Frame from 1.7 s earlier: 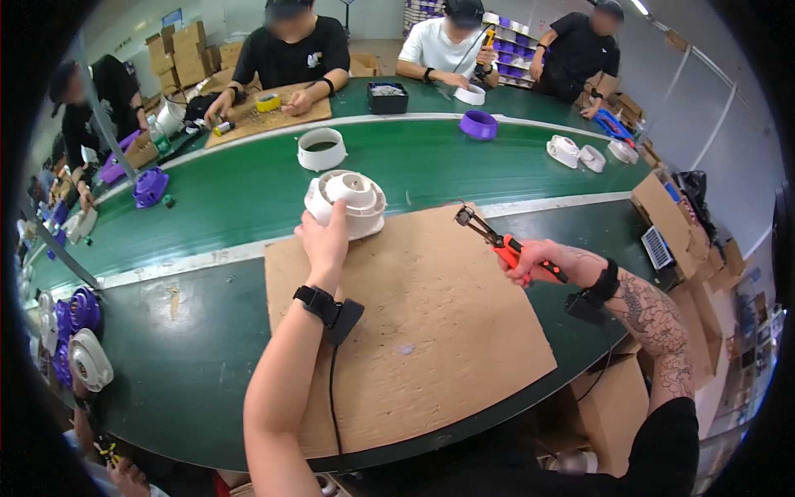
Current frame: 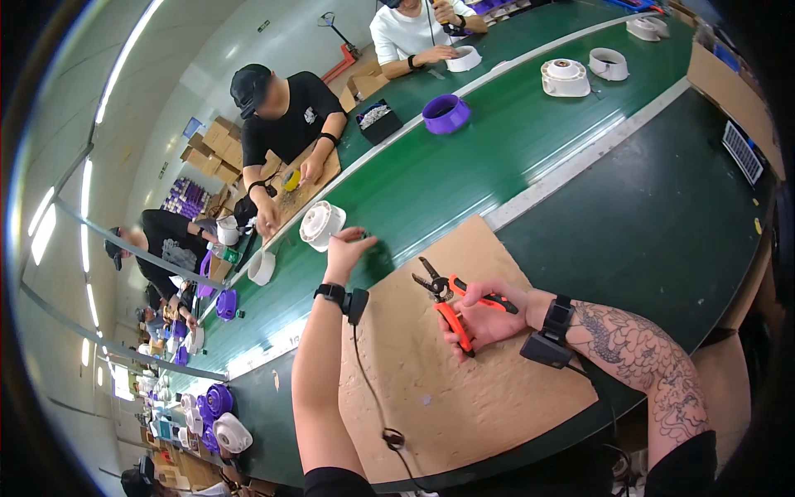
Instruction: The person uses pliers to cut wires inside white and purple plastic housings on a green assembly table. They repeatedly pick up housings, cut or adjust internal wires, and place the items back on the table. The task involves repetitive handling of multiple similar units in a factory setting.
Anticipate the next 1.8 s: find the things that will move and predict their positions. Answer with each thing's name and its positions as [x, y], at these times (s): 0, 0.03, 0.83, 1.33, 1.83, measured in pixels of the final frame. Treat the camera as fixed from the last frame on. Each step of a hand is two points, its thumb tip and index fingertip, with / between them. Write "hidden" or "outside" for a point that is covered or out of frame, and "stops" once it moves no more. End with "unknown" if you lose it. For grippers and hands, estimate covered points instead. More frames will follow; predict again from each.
small green part with wires: [366, 236] [353, 243] [330, 231] stops
left hand: [373, 238]/[366, 228] [365, 241]/[355, 234] [412, 279]/[414, 275] [426, 281]/[430, 279] [419, 278]/[422, 276]

